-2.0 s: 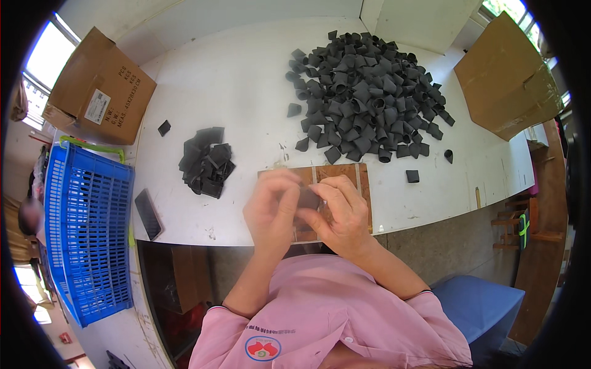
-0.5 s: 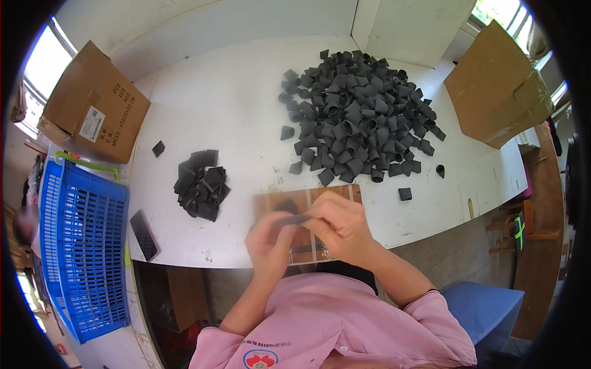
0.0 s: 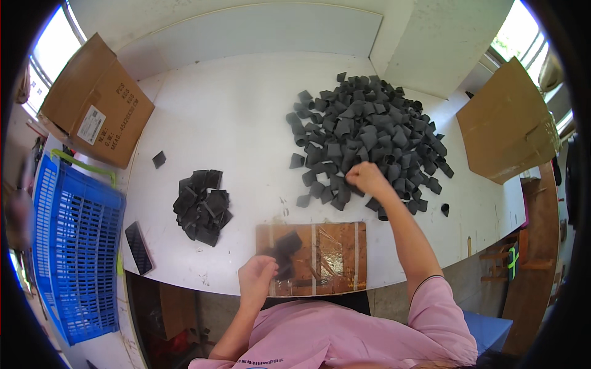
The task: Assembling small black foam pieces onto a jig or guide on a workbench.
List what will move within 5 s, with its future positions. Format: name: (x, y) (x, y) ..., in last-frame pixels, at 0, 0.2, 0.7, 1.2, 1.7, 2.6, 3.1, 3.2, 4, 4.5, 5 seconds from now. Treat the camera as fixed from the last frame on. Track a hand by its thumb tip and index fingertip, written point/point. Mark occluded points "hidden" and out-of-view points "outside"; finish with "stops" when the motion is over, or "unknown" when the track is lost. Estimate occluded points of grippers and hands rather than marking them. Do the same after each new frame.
black fabric sleeve piece: hidden hidden hidden hidden (325, 287) (319, 284) (316, 276) (321, 272) (309, 262) (297, 261) (298, 259)
large heap of black sleeve pieces: (369, 138) (364, 136) (375, 124) (379, 138) stops
left hand: (272, 262)/(273, 261) (268, 262)/(270, 260) (280, 243)/(275, 232) (272, 252)/(275, 247) (300, 287)/(303, 281) (313, 280)/(312, 281) (309, 275)/(310, 274) (310, 275)/(306, 269) (295, 259)/(295, 247) (275, 255)/(280, 255) (274, 258)/(275, 254)
right hand: (351, 179)/(349, 176) (370, 137)/(369, 129) (343, 137)/(342, 125) (347, 248)/(346, 236) (333, 289)/(332, 281) (323, 280)/(327, 275) (321, 275)/(326, 270) (324, 272)/(328, 266) (315, 252)/(315, 259) (308, 269)/(319, 258) (320, 261)/(324, 257)

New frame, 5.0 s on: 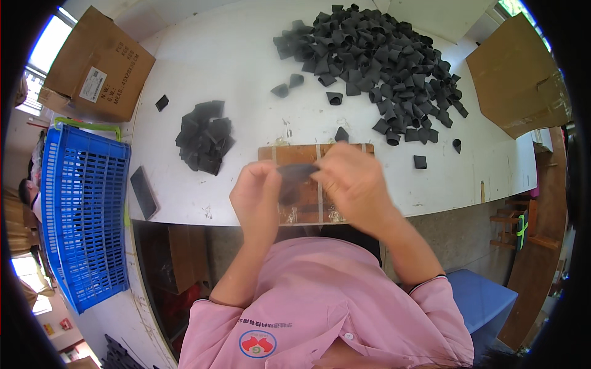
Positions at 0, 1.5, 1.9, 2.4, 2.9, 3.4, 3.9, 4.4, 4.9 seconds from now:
black fabric sleeve piece: hidden (308, 199) (303, 173) (308, 184) (316, 179) (297, 179) (295, 163) (298, 170) (303, 169)
left hand: (272, 173)/(274, 170) (297, 200)/(296, 191) (278, 176)/(286, 164) (296, 180)/(298, 160) (303, 173)/(303, 166) (274, 173)/(280, 176) (285, 170)/(294, 171) (274, 167)/(291, 173) outside
right hand: (321, 170)/(325, 167) (320, 195)/(311, 196) (316, 160)/(316, 178) (313, 166)/(314, 180) (310, 190)/(324, 168) (315, 182)/(319, 179) (321, 178)/(322, 174) (316, 177)/(320, 175) (311, 177)/(316, 169)

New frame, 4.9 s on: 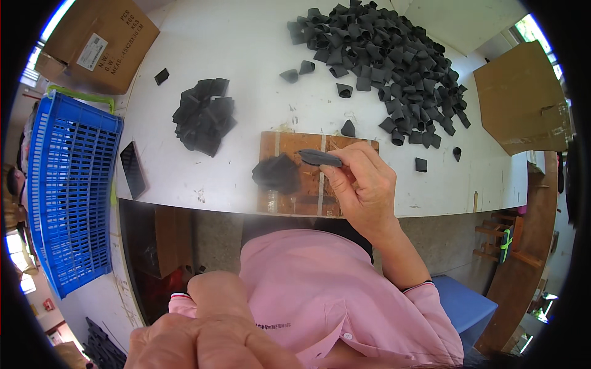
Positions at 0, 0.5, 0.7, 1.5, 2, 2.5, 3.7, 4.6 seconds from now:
black fabric sleeve piece: (319, 159) (388, 151) (377, 167) (354, 175) (352, 185) hidden hidden hidden
right hand: (327, 168)/(333, 160) (390, 165)/(376, 166) (385, 179)/(370, 182) (367, 197)/(375, 188) (366, 185)/(368, 179) (355, 182)/(352, 176) (345, 188)/(356, 183) (349, 168)/(345, 188)

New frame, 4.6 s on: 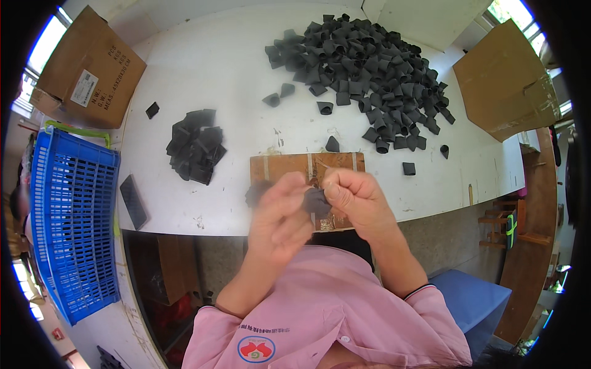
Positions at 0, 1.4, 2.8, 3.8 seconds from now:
black fabric sleeve piece: (316, 201) (298, 181) hidden hidden
black fabric sleeve piece: hidden hidden (309, 199) (312, 184)
left hand: (291, 198)/(302, 177) (274, 177)/(277, 175) (298, 202)/(294, 198) (298, 180)/(284, 157)
right hand: (328, 183)/(328, 201) (326, 178)/(332, 172) (314, 196)/(315, 189) (316, 173)/(321, 172)

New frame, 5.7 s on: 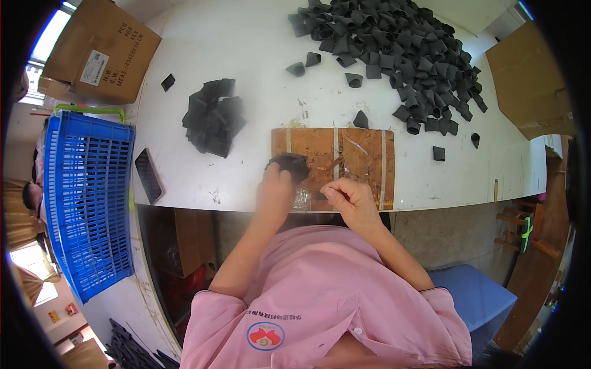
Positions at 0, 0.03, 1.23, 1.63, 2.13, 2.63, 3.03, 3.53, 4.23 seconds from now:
black fabric sleeve piece: hidden hidden (323, 180) (329, 178) (328, 182) (336, 186) (329, 165) (336, 165) (318, 159)
left hand: (285, 179)/(284, 175) (286, 180)/(284, 176) (314, 188)/(313, 185) (313, 185)/(312, 182) (315, 184)/(314, 174) (317, 179)/(321, 168) (312, 157)/(318, 143) (327, 161)/(333, 149) (291, 155)/(294, 152)
right hand: (328, 192)/(327, 193) (328, 192)/(328, 193) (332, 191)/(336, 190) (331, 192)/(336, 189) (333, 180)/(336, 175) (344, 175)/(346, 190) (338, 152)/(337, 165) (334, 173)/(345, 149) (338, 169)/(342, 157)

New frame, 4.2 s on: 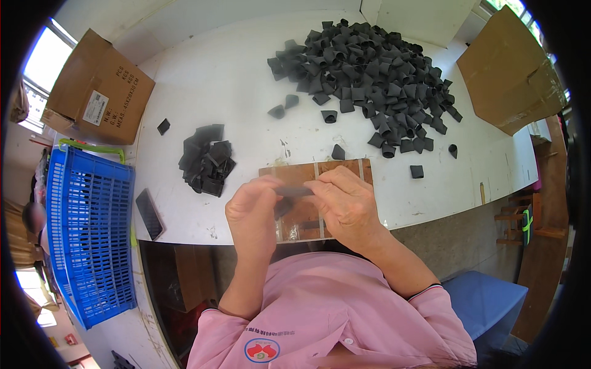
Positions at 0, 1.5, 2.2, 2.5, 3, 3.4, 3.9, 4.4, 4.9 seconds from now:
black fabric sleeve piece: hidden (309, 227) (313, 221) (309, 221) (306, 219) (313, 220) (305, 194) (315, 198) (298, 198)
left hand: (270, 190)/(273, 188) (298, 238)/(300, 235) (307, 238)/(304, 231) (304, 231)/(302, 230) (305, 227)/(301, 227) (308, 226)/(304, 214) (286, 194)/(290, 179) (306, 196)/(308, 188) (275, 196)/(281, 200)
right hand: (312, 198)/(313, 187) (307, 214)/(303, 220) (323, 215)/(318, 217) (316, 223)/(314, 223) (316, 228)/(317, 221) (319, 221)/(319, 218) (311, 173)/(316, 193) (305, 209)/(319, 184) (312, 200)/(318, 196)

